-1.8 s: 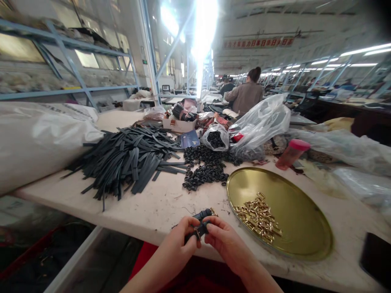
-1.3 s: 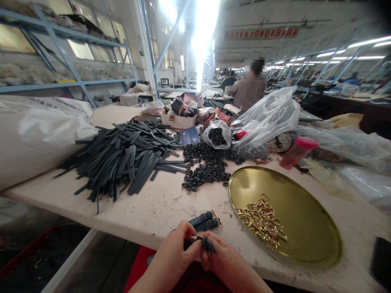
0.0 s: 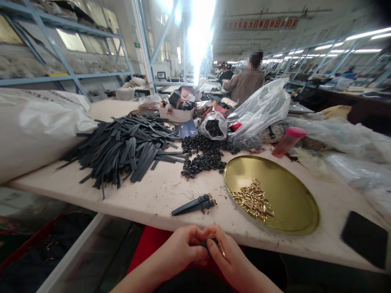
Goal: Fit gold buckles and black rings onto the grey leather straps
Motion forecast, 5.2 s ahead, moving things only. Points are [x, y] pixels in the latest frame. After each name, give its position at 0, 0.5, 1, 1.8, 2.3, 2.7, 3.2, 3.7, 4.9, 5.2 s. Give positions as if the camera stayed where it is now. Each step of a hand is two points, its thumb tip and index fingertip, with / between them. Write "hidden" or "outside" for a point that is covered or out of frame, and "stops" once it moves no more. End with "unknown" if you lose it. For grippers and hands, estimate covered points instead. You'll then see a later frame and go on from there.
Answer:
grey leather strap with gold buckle: [208, 245] [206, 237] [199, 215] [191, 202] [191, 208] stops
grey leather strap: hidden hidden hidden [166, 172] [167, 177] [200, 211] [185, 199] [175, 206] [197, 233] [201, 223]
small black ring: hidden hidden hidden hidden hidden hidden hidden [196, 178] [216, 212] [214, 212]
left hand: [207, 256]/[207, 246] [208, 240]/[206, 250] [199, 211]/[199, 225] [167, 177]/[171, 178] [168, 176]/[170, 177] [185, 210]/[181, 210] [189, 195]/[188, 200] [179, 200]/[184, 199] [203, 219]/[209, 224] [201, 223]/[205, 229]
right hand: [207, 242]/[201, 239] [210, 230]/[203, 225] [200, 206]/[194, 205] [198, 193]/[194, 189] [207, 191]/[206, 182] [205, 196]/[207, 203] [191, 177]/[192, 183] [195, 181]/[193, 179] [218, 208]/[216, 207] [215, 209]/[214, 208]

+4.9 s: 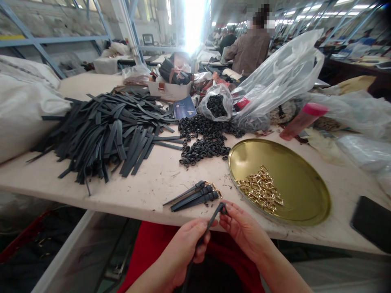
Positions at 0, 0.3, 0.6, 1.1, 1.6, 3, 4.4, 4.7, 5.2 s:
grey leather strap: [203, 236] [207, 223] [211, 223] [208, 232] [207, 228] [206, 211] [195, 192] [193, 190] [193, 198]
small black ring: [223, 209] [221, 209] [215, 215] hidden hidden hidden hidden hidden hidden
gold buckle: hidden hidden hidden hidden [246, 182] [206, 211] hidden hidden hidden
small black ring: hidden hidden hidden hidden hidden hidden [222, 155] [212, 163] [207, 190]
left hand: [210, 220]/[216, 223] [206, 223]/[211, 228] [209, 228]/[215, 226] [214, 227]/[214, 216] [218, 234]/[216, 242] [208, 210]/[207, 219] [196, 189]/[196, 194] [195, 186]/[195, 193] [195, 198]/[197, 202]
right hand: [226, 206]/[223, 203] [223, 206]/[220, 203] [217, 212]/[215, 211] [212, 224]/[210, 217] [247, 177]/[247, 175] [211, 204]/[208, 209] [223, 156]/[221, 157] [211, 164]/[213, 164] [211, 187]/[211, 187]

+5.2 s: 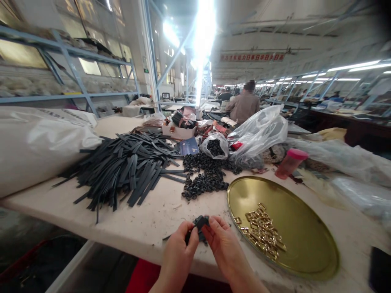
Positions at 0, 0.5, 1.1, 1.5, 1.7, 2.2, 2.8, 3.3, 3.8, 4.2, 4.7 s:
grey leather strap: [194, 230] [200, 236] [196, 239] [197, 255] [197, 255] [208, 281] [207, 271] [197, 226] [184, 232] hidden hidden
grey leather strap: hidden hidden hidden hidden hidden hidden hidden hidden [151, 182] [194, 242] [190, 250]
gold buckle: hidden hidden [194, 238] [204, 244] [211, 240] [226, 273] [222, 266] hidden hidden hidden hidden
small black ring: [206, 221] [206, 233] [202, 234] hidden hidden hidden hidden hidden hidden hidden hidden
left hand: [196, 229]/[198, 234] [202, 237]/[203, 246] [197, 240]/[197, 230] [199, 251]/[194, 248] [197, 260]/[204, 248] outside/[220, 276] [209, 283]/outside [187, 221]/[191, 219] [151, 193]/[155, 195] [190, 264]/[199, 251] [194, 245]/[200, 237]
right hand: [209, 218]/[210, 218] [210, 233]/[212, 226] [211, 227]/[204, 228] [202, 244]/[203, 250] [205, 238]/[208, 246] [214, 271]/[213, 275] [212, 260]/[205, 263] [206, 213]/[202, 212] [207, 214]/[204, 214] [215, 210]/[208, 208] [212, 196]/[208, 191]

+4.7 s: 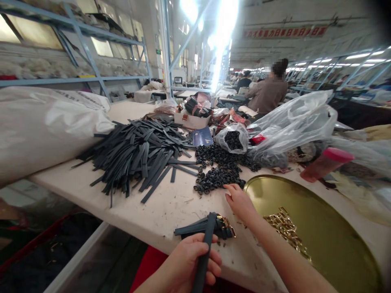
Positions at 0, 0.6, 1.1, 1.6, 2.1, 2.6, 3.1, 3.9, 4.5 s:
grey leather strap: [205, 252] [172, 196] [167, 199] [177, 207] [177, 228] [189, 228] [208, 228] [224, 257] [219, 240]
small black ring: hidden hidden hidden hidden [211, 184] [208, 198] [215, 221] hidden hidden
left hand: [209, 248]/[216, 239] [171, 184]/[171, 182] [169, 206]/[173, 203] [181, 211]/[181, 213] [189, 217]/[185, 223] [198, 214]/[202, 217] [210, 232]/[213, 242] [229, 267]/[227, 261] [223, 241]/[225, 248]
right hand: [227, 193]/[222, 187] [225, 192]/[224, 191] [229, 196]/[229, 198] [231, 197]/[225, 196] [213, 186]/[211, 184] [206, 198]/[211, 204] [215, 218]/[214, 217] [241, 255]/[233, 246] [259, 217]/[254, 220]

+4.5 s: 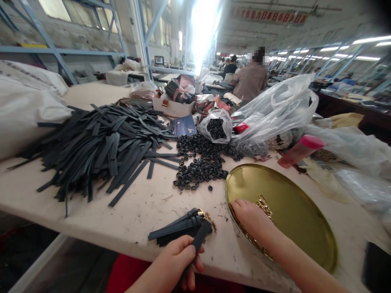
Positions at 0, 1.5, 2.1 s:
grey leather strap: [195, 246] [194, 280] [196, 273]
gold buckle: [233, 206] [191, 284] [192, 278]
left hand: [200, 247]/[202, 253] [196, 288]/outside [199, 277]/[194, 286]
right hand: [239, 210]/[234, 213] [201, 274]/[196, 257] [204, 264]/[201, 268]

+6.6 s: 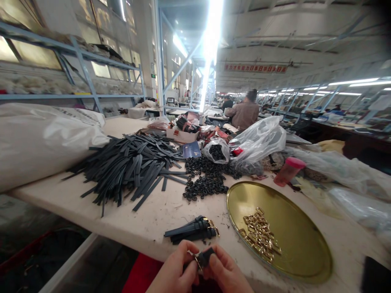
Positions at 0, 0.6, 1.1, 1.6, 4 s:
bunch of buckled grey straps: [191, 230] [191, 230] [191, 230] [191, 230] outside
gold buckle: [195, 260] [202, 253] [213, 246] [211, 252] hidden
left hand: [199, 259]/[200, 257] [197, 259]/[193, 260] [199, 258]/[201, 254] [206, 269]/[205, 264] [5, 276]/[3, 270]
right hand: [214, 250]/[206, 258] [203, 253]/[199, 262] [204, 247]/[204, 248] [205, 248]/[203, 254] unknown

